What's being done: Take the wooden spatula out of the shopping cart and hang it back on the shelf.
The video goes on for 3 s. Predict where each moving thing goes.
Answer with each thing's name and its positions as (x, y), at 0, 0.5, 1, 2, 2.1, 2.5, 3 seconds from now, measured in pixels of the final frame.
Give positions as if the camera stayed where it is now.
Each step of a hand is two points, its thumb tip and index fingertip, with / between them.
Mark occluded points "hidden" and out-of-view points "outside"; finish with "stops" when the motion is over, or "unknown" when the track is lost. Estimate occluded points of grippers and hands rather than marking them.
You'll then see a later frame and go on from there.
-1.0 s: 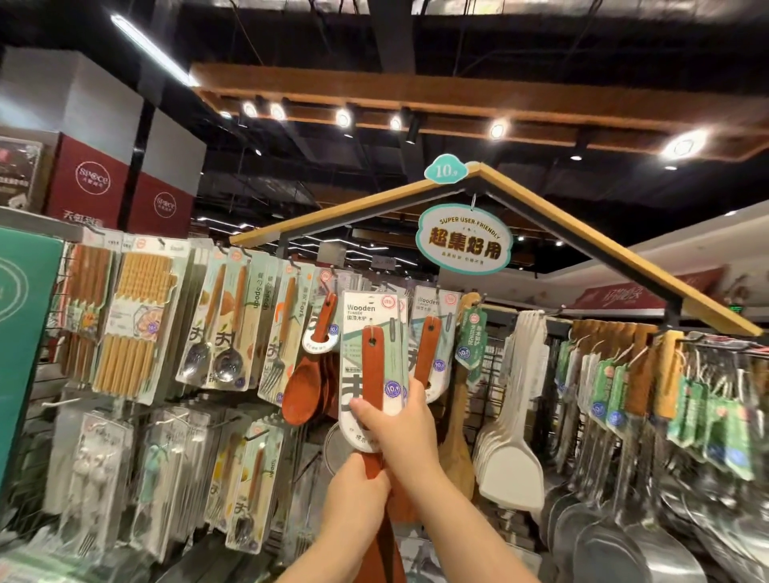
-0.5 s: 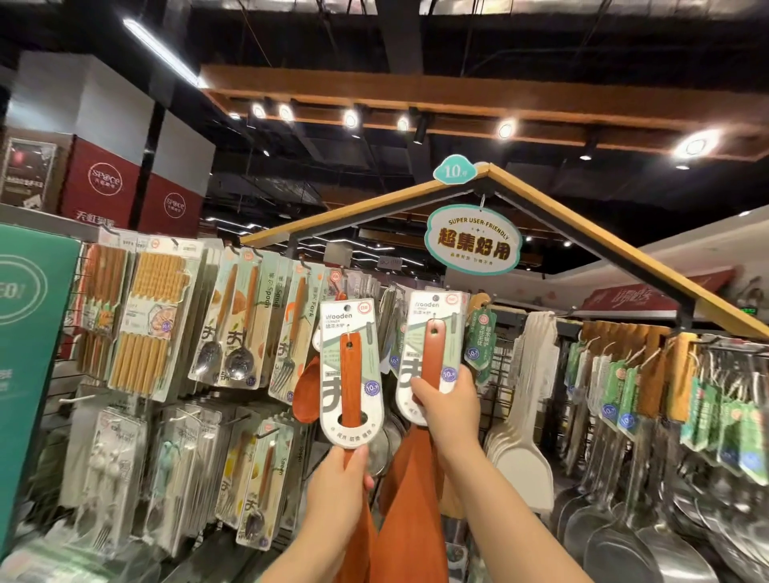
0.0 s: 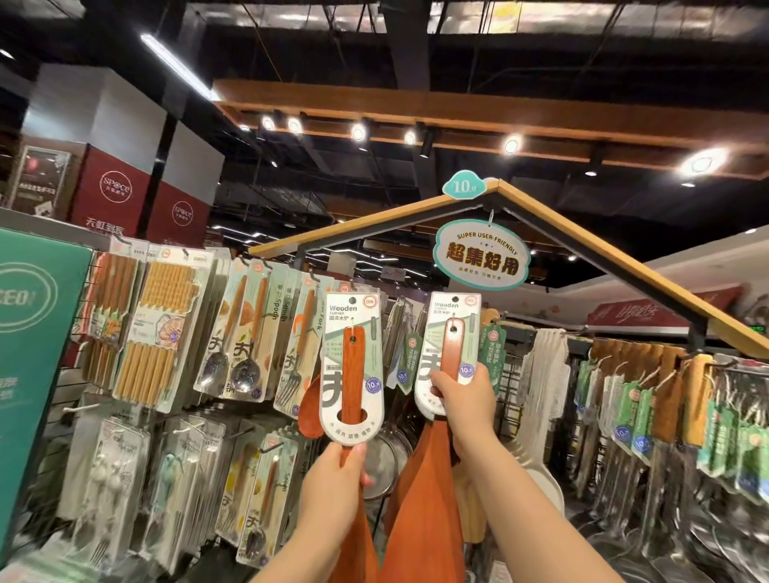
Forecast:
wooden spatula with white card: (351, 459) (346, 459) (332, 436) (357, 425) (355, 424) (357, 430) (416, 438)
left hand: (355, 436)/(364, 467) (351, 434)/(360, 464) (340, 405)/(347, 433) (364, 392)/(370, 422) (362, 391)/(369, 419) (367, 399)/(372, 428) (424, 405)/(431, 427)
right hand: (432, 377)/(448, 374) (432, 380)/(447, 377) (427, 380)/(441, 375) (428, 380)/(444, 375) (433, 384)/(446, 382) (437, 392)/(463, 402) (439, 335)/(459, 308)

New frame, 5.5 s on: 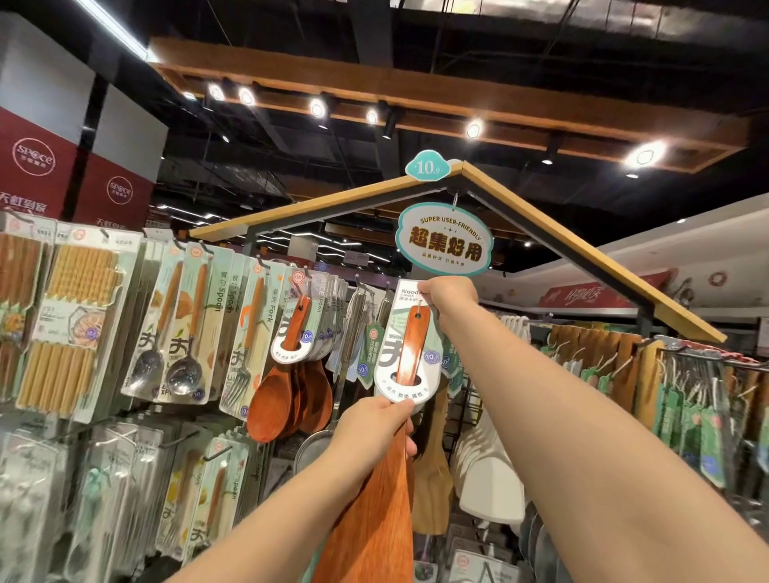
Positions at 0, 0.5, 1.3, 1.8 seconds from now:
left hand: (411, 399)/(418, 433) (396, 401)/(401, 433) (377, 471)/(375, 483) (385, 484)/(366, 450)
right hand: (418, 288)/(423, 289) (418, 284)/(435, 286) (398, 396)/(425, 360) (388, 458)/(428, 407)

